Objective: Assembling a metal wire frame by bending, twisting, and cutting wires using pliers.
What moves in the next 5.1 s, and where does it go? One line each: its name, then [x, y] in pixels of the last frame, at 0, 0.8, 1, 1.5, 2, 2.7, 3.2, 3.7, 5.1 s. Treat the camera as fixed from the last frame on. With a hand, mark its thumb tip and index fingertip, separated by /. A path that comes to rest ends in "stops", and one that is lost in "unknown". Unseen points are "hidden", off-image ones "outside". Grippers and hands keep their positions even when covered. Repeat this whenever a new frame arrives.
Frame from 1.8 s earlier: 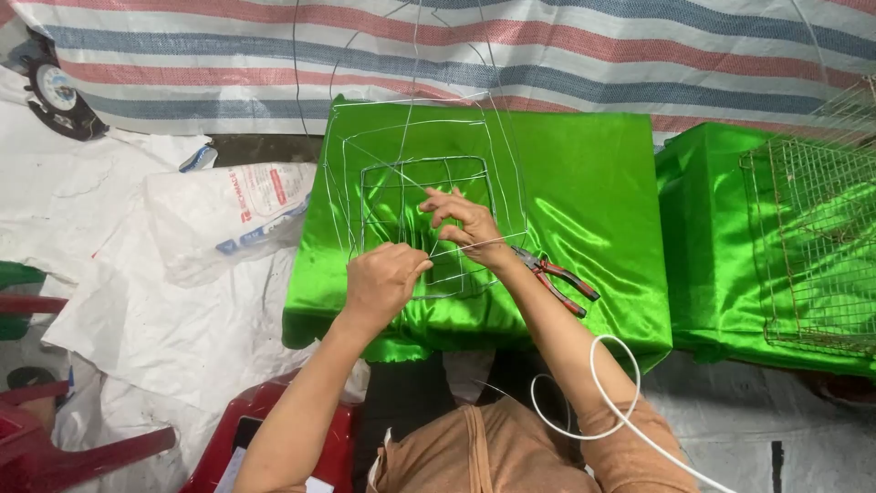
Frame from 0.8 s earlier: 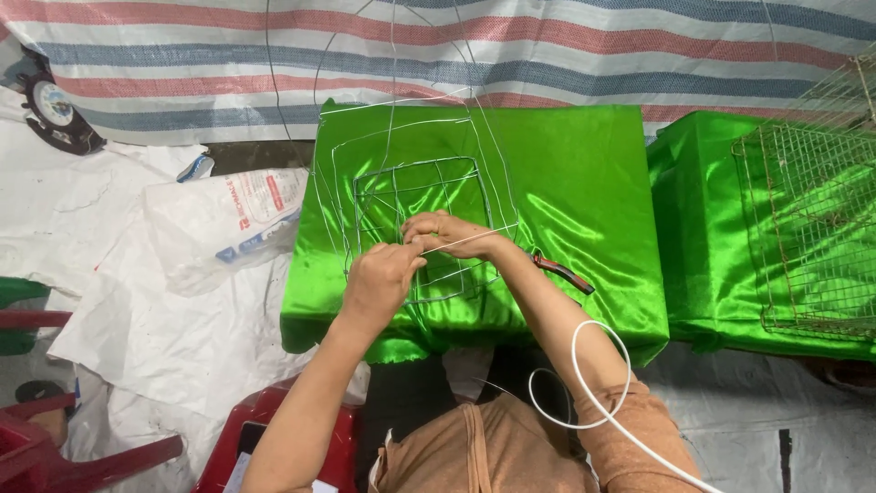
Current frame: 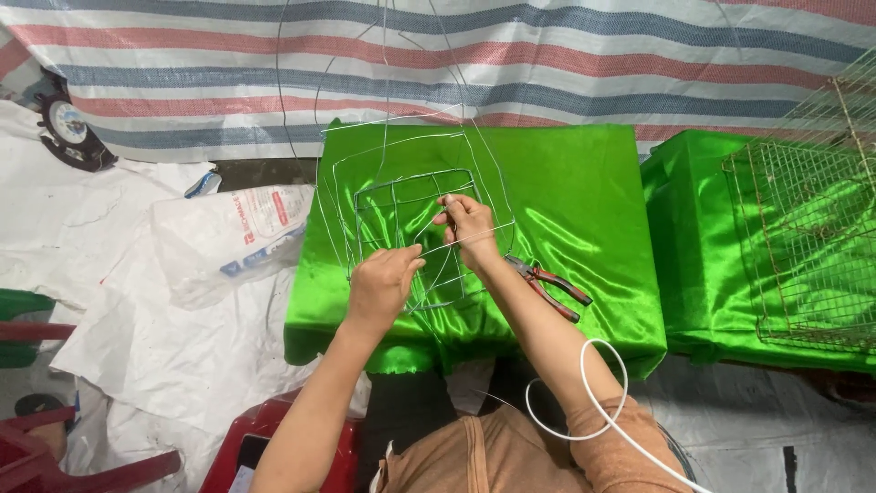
silver wire cage frame: [415, 208] [413, 209] [411, 209] [411, 209] [411, 208] [412, 208] [412, 210] [412, 214] [405, 224]
left hand: [421, 255]/[421, 250] [427, 263]/[426, 258] [426, 261]/[427, 257] [425, 265]/[427, 260] [426, 265]/[428, 263] [418, 258]/[418, 255] [425, 256]/[422, 248] [336, 295]/[321, 280] [411, 274]/[410, 253]
right hand: [451, 197]/[443, 201] [431, 180]/[423, 176] [428, 181]/[421, 167] [427, 178]/[426, 157] [426, 168]/[428, 146] [444, 263]/[433, 254] [441, 274]/[433, 251] [435, 261]/[426, 257] [415, 259]/[414, 271]

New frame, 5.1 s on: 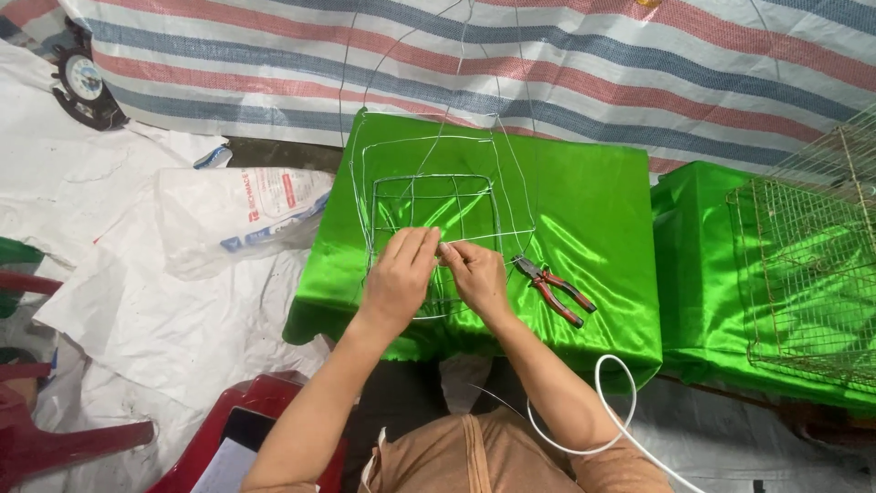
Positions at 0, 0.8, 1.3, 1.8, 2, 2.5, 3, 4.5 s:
silver wire cage frame: [435, 208] [447, 202] [442, 202] [440, 207] [450, 210] [454, 214] [463, 214] [474, 213]
left hand: [436, 257]/[438, 236] [441, 250]/[441, 246] [443, 248]/[442, 245] [445, 250]/[444, 250] [450, 252]/[452, 247] [458, 261]/[456, 259] [458, 264]/[454, 268] [462, 263]/[456, 282]
right hand: [440, 244]/[436, 256] [529, 237]/[518, 226] [524, 232]/[510, 223] [468, 268]/[462, 251] [451, 261]/[447, 264] [459, 283]/[453, 295] [465, 269]/[460, 276] [462, 207]/[456, 217]

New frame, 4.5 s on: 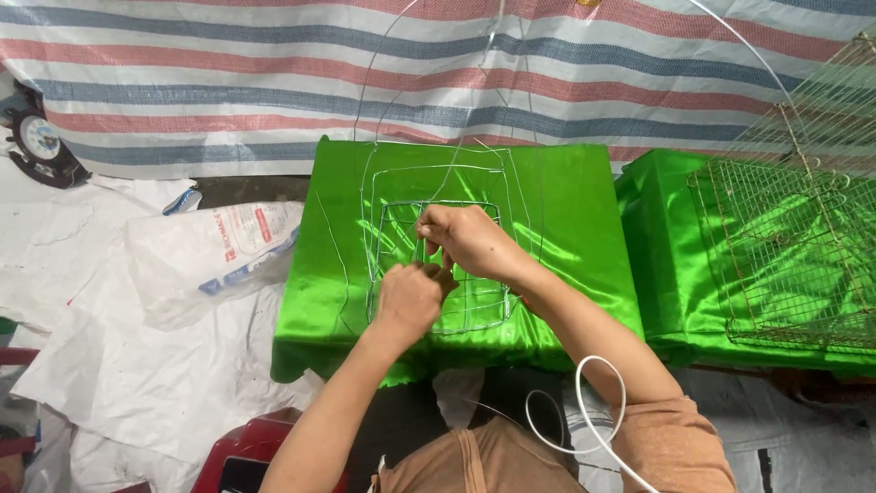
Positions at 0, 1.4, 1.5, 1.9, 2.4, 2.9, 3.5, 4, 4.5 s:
silver wire cage frame: [441, 233] [437, 226] [437, 226] [438, 222] [445, 228] [442, 225] [442, 252] stops
red and black pliers: [535, 294] [535, 294] [535, 294] [523, 287] [549, 292] [569, 278] [452, 301] [454, 300] [471, 311]
left hand: [437, 282]/[433, 302] [442, 273]/[439, 277] [441, 271]/[443, 261] [434, 258]/[442, 258] [443, 243]/[445, 241] [441, 251]/[444, 248] [445, 248]/[442, 258] [443, 246]/[429, 268] [445, 249]/[444, 238]
right hand: [426, 230]/[422, 240] [538, 224]/[541, 201] [545, 265]/[545, 262] [529, 310]/[534, 303] [556, 311]/[572, 316] [570, 342]/[578, 330] [465, 363]/[459, 344] [465, 355]/[463, 345] [477, 363]/[469, 348]

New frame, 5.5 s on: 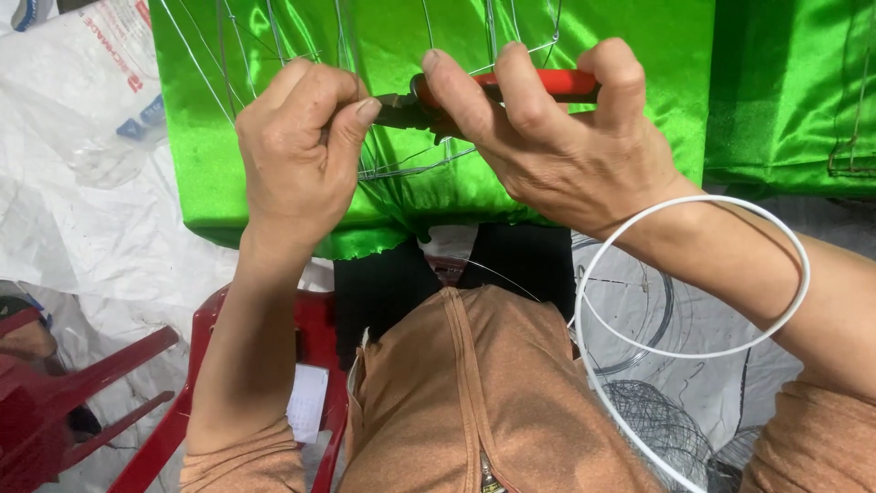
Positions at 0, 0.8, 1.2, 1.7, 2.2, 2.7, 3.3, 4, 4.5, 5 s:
silver wire cage frame: [386, 62] [383, 56] [376, 51] [376, 51] [362, 38] outside outside [394, 16] [364, 13] [340, 39]
red and black pliers: [465, 101] [475, 117] [611, 91] [600, 112] stops
left hand: [372, 91]/[361, 111] [360, 91]/[348, 110] [299, 196]/[294, 171] [345, 205]/[338, 192] [380, 198]/[372, 184] [373, 166]/[365, 163] [398, 168]/[392, 165] [270, 196]/[271, 160] [222, 126]/[239, 115] [218, 155]/[236, 143]
right hand: [492, 89]/[451, 55] [497, 105]/[522, 97] [591, 132]/[611, 113] [506, 182]/[503, 177] [382, 166]/[369, 166] [366, 158]/[355, 139] [429, 198]/[422, 194] [441, 152]/[426, 154] [413, 162]/[398, 158] [518, 84]/[511, 69]

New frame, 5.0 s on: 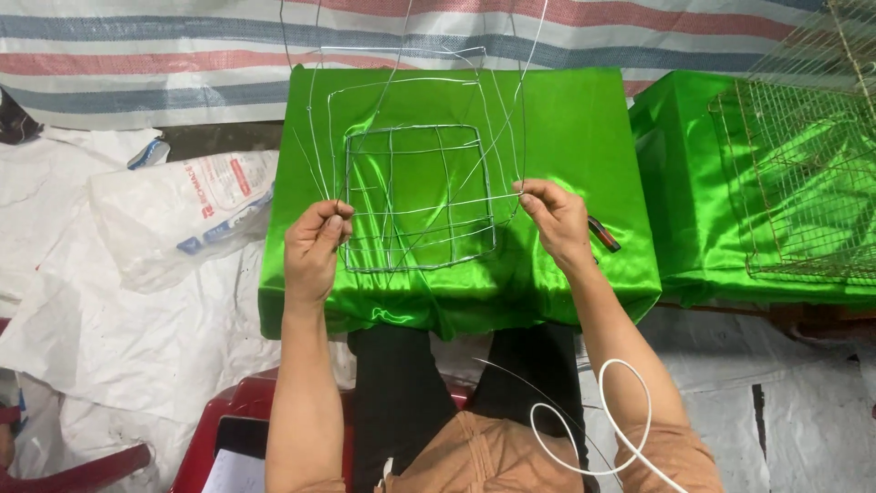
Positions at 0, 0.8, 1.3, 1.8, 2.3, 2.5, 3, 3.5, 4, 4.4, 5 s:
left hand: [338, 215]/[351, 209] [327, 210]/[337, 205] [333, 214]/[342, 210] [338, 213]/[347, 211] [335, 208]/[346, 208] [336, 207]/[347, 207] [343, 210]/[354, 209] [331, 241]/[322, 222] [391, 234]/[400, 226] [393, 222]/[403, 217] [394, 216]/[404, 207]
right hand: [522, 195]/[518, 187] [522, 176]/[508, 167] [498, 208]/[494, 207] [438, 207]/[441, 207] [435, 203]/[429, 198] [435, 196]/[435, 198] [434, 209]/[427, 212] [418, 204]/[417, 205] [412, 175]/[408, 183] [431, 163]/[438, 129] [418, 217]/[422, 204]

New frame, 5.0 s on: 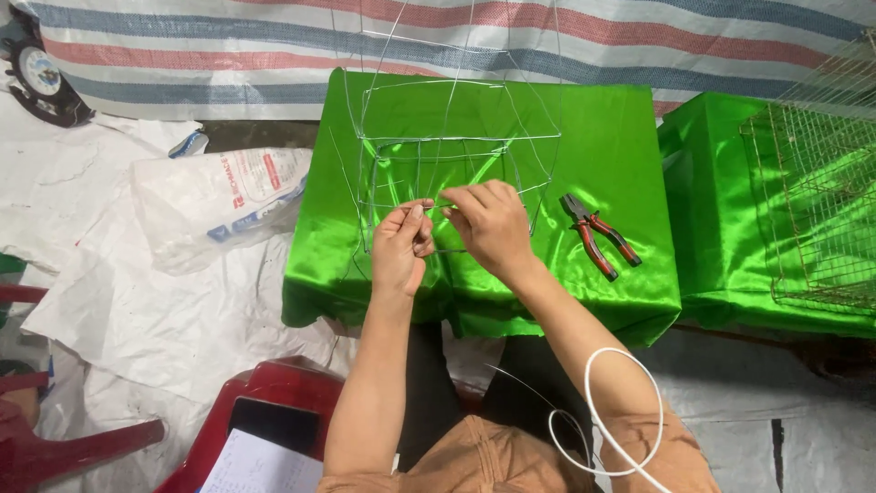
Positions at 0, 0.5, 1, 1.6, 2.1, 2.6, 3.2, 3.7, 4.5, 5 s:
silver wire cage frame: [448, 151] [442, 150] [443, 148] [440, 140] [443, 140] [448, 146] [455, 145] [461, 143] [466, 141] [470, 139]
left hand: [420, 206]/[431, 198] [426, 207]/[430, 202] [427, 207]/[431, 204] [430, 216]/[433, 212] [436, 218]/[440, 219] [435, 215]/[441, 214] [440, 199]/[445, 195] [440, 191]/[451, 182] [462, 168]/[456, 157] [453, 239]/[450, 238]
right hand: [444, 207]/[449, 195] [435, 202]/[448, 214] [476, 147]/[470, 128] [492, 23]/[482, 11] [466, 42]/[455, 24] [492, 93]/[502, 41] [456, 255]/[449, 252] [459, 242]/[457, 234] stops

